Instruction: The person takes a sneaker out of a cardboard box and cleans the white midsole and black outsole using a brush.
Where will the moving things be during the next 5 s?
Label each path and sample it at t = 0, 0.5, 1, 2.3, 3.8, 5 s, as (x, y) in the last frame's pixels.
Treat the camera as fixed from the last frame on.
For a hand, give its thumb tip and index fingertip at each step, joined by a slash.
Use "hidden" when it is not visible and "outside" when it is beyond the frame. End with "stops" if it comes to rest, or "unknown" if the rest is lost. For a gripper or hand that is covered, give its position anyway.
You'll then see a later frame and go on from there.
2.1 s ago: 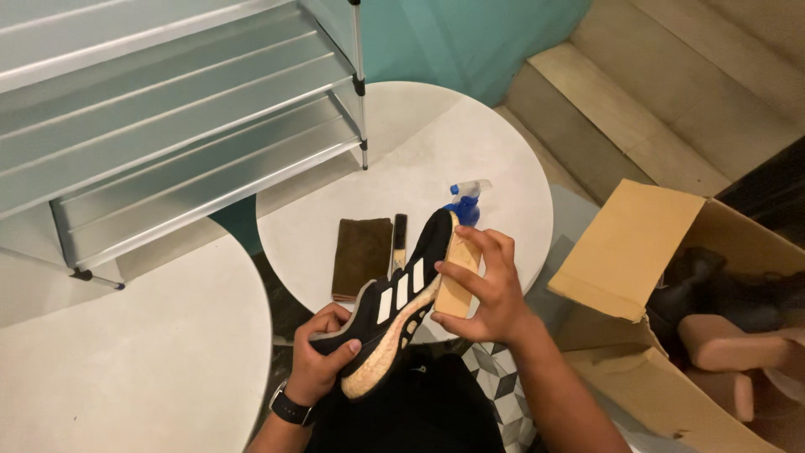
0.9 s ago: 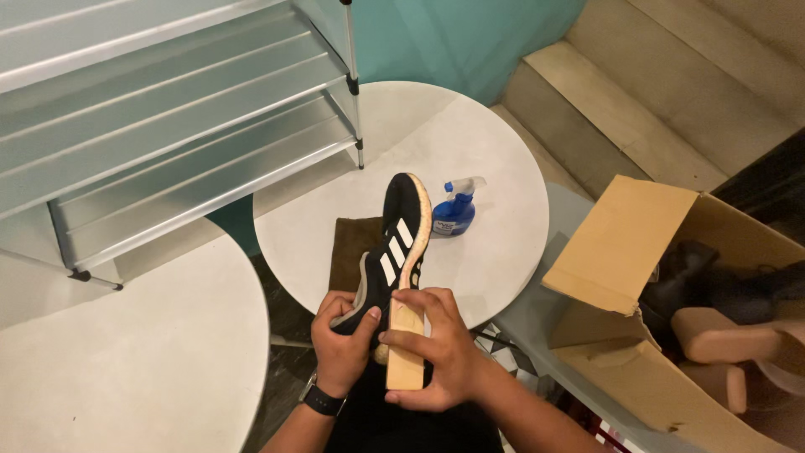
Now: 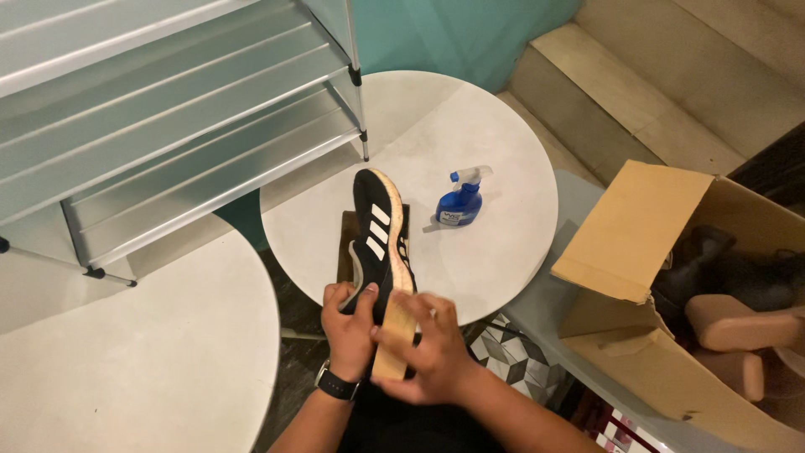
black sneaker with white stripes: (380, 252) (405, 264) (411, 276) (408, 273) (402, 256) (412, 300)
wide wooden scrub brush: (395, 337) (424, 333) (450, 256) (451, 279) (422, 321) (484, 227)
left hand: (372, 287)/(362, 299) (383, 306)/(370, 320) (392, 322)/(375, 333) (374, 319)/(361, 329) (376, 301)/(369, 312) (371, 344)/(354, 347)
right hand: (376, 377)/(375, 331) (410, 381)/(406, 326) (429, 287)/(439, 243) (431, 317)/(440, 266) (408, 374)/(403, 319) (475, 254)/(473, 206)

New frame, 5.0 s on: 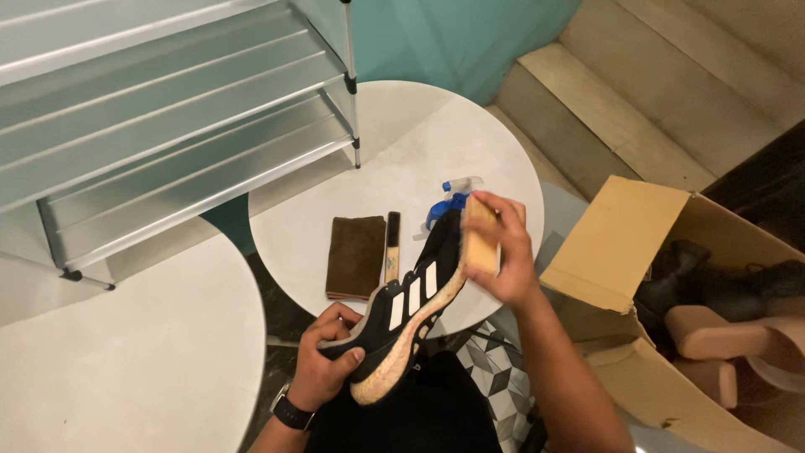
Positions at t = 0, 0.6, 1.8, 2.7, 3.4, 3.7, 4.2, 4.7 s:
black sneaker with white stripes: (405, 308) (402, 284) (381, 251) (422, 292) (419, 313) (425, 320) (414, 283) (410, 262)
wide wooden scrub brush: (479, 238) (451, 259) (397, 348) (483, 217) (497, 243) (500, 233) (454, 286) (408, 359)
left hand: (363, 352)/(345, 354) (363, 328)/(356, 338) (367, 289)/(360, 299) (392, 347)/(375, 349) (374, 357)/(357, 357) (381, 362)/(361, 360) (380, 329)/(365, 338) (388, 305)/(377, 316)
right hand: (470, 264)/(468, 216) (426, 291)/(448, 244) (380, 385)/(374, 345) (454, 244)/(471, 198) (480, 275)/(483, 230) (480, 257)/(485, 213) (427, 320)/(441, 267) (390, 406)/(387, 349)

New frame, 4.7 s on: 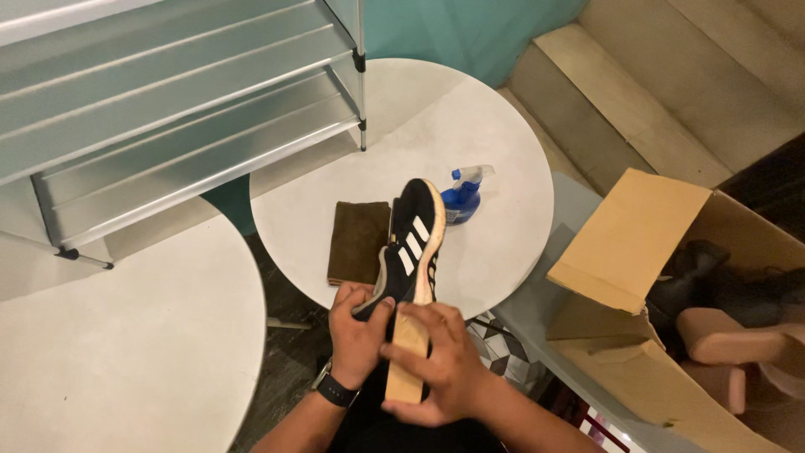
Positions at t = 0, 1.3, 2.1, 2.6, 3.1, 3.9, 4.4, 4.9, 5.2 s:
black sneaker with white stripes: (413, 257) (421, 291) (414, 308) (420, 272) (393, 248) (408, 288) (395, 279) (394, 255) (390, 246)
wide wooden scrub brush: (407, 356) (488, 213) (486, 234) (437, 320) (389, 364) (481, 227) (447, 279) (407, 313) (393, 338)
left hand: (389, 300)/(377, 310) (384, 341)/(366, 345) (371, 355)/(351, 356) (381, 328)/(366, 334) (367, 299)/(362, 309) (363, 339)/(346, 340) (350, 325)/(342, 332) (361, 311)/(350, 320) (364, 303)/(353, 316)
right hand: (388, 403)/(386, 346) (458, 240)/(476, 194) (462, 271)/(468, 217) (412, 367)/(421, 303) (368, 414)/(370, 359) (450, 263)/(468, 210) (423, 319)/(430, 267) (381, 351)/(393, 295) (363, 380)/(375, 327)

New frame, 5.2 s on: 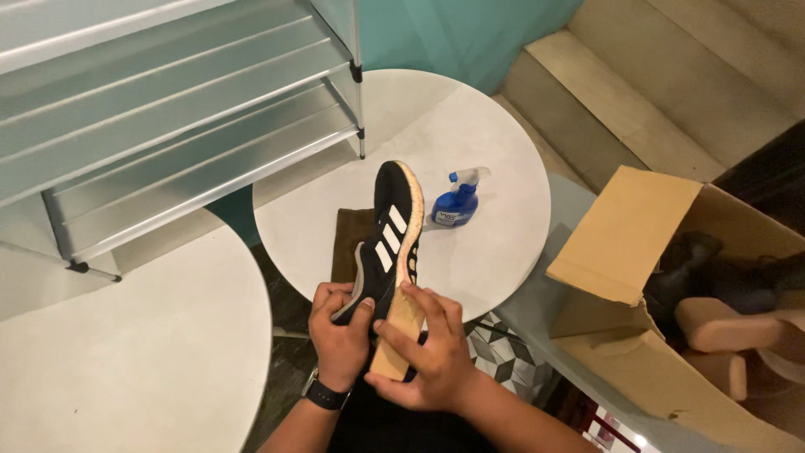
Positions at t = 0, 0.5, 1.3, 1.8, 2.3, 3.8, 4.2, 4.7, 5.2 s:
black sneaker with white stripes: (391, 247) (378, 240) (403, 300) (394, 291) (402, 239) (421, 178) (422, 185) (425, 216) (440, 290)
wide wooden scrub brush: (398, 333) (397, 343) (472, 215) (455, 245) (415, 313) (460, 206) (408, 227) (419, 237) (476, 249)
left hand: (368, 303)/(357, 315) (366, 295)/(357, 304) (363, 358)/(346, 356) (349, 339)/(343, 346) (371, 290)/(357, 303) (392, 254)/(373, 243) (406, 271)/(387, 255) (430, 294)/(414, 266) (449, 268)/(428, 208)
right hand: (370, 375)/(380, 323) (377, 395)/(381, 335) (456, 247)/(462, 199) (429, 280)/(446, 230) (390, 358)/(398, 299) (487, 218)/(458, 186) (424, 246)/(414, 217) (437, 243)/(420, 224) (526, 236)/(464, 236)

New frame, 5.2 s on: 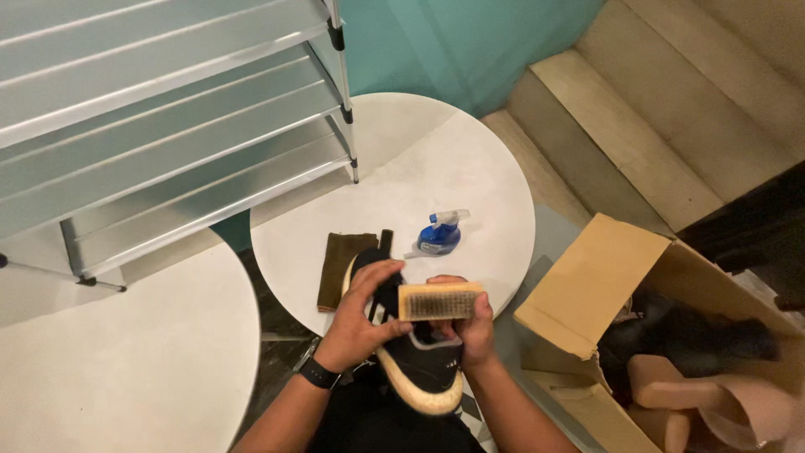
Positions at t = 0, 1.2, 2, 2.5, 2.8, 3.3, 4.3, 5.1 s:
black sneaker with white stripes: (406, 337) (409, 321) (351, 279) (350, 277) (371, 280) (394, 268) (413, 266) (414, 261)
wide wooden scrub brush: (440, 302) (299, 242) (271, 215) (278, 209) (276, 215) (358, 280) (384, 290) (403, 314)
left hand: (411, 323)/(397, 263) (305, 241)/(298, 225) (269, 222)/(254, 200) (278, 216)/(265, 198) (280, 221)/(264, 204) (374, 303)/(351, 265) (393, 322)/(383, 251) (410, 348)/(422, 298)
right hand: (489, 293)/(435, 283) (532, 282)/(484, 314) (374, 300)/(392, 293) (385, 299)/(403, 294) (396, 296)/(410, 292) (419, 274)/(427, 274) (426, 281)/(439, 283) (433, 278)/(445, 283)

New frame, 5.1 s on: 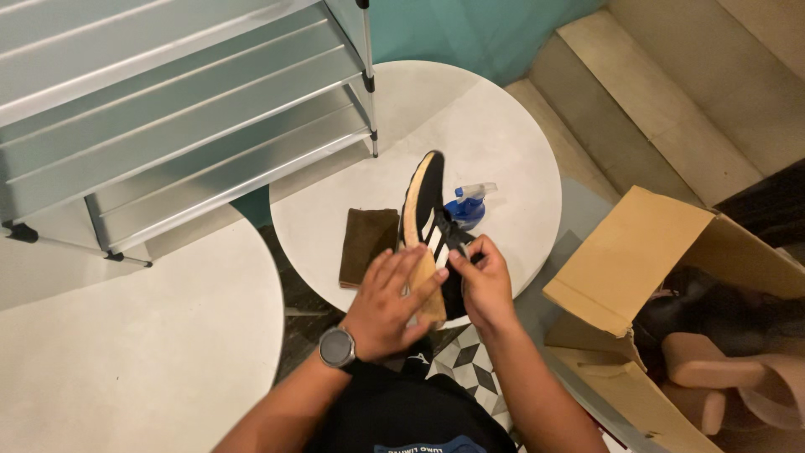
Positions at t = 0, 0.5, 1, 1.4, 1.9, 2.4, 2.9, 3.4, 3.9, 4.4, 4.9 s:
black sneaker with white stripes: (434, 234) (446, 218) (429, 249) (423, 253) (428, 193) (442, 204) (437, 203) (431, 225) (427, 236) (427, 206) (461, 189)
wide wooden scrub brush: (425, 288) (426, 298) (384, 218) (382, 217) (411, 275) (407, 279) (409, 262) (384, 229) (360, 205) (401, 264) (418, 285)
left hand: (431, 322)/(446, 271) (429, 332)/(446, 277) (391, 264)/(402, 187) (385, 262)/(399, 190) (418, 308)/(425, 261) (414, 296)/(425, 276) (404, 291)/(424, 254) (392, 269)/(397, 211) (363, 251)/(370, 174) (413, 298)/(404, 242) (422, 300)/(436, 281)
right hand: (454, 252)/(467, 256) (464, 240)/(477, 243) (440, 281)/(455, 289) (439, 284)/(452, 291) (444, 213)/(460, 216) (465, 211)/(478, 217) (448, 245)/(463, 252) (442, 270)/(457, 281) (450, 285)/(458, 287) (447, 231)/(462, 238) (481, 201)/(497, 211)

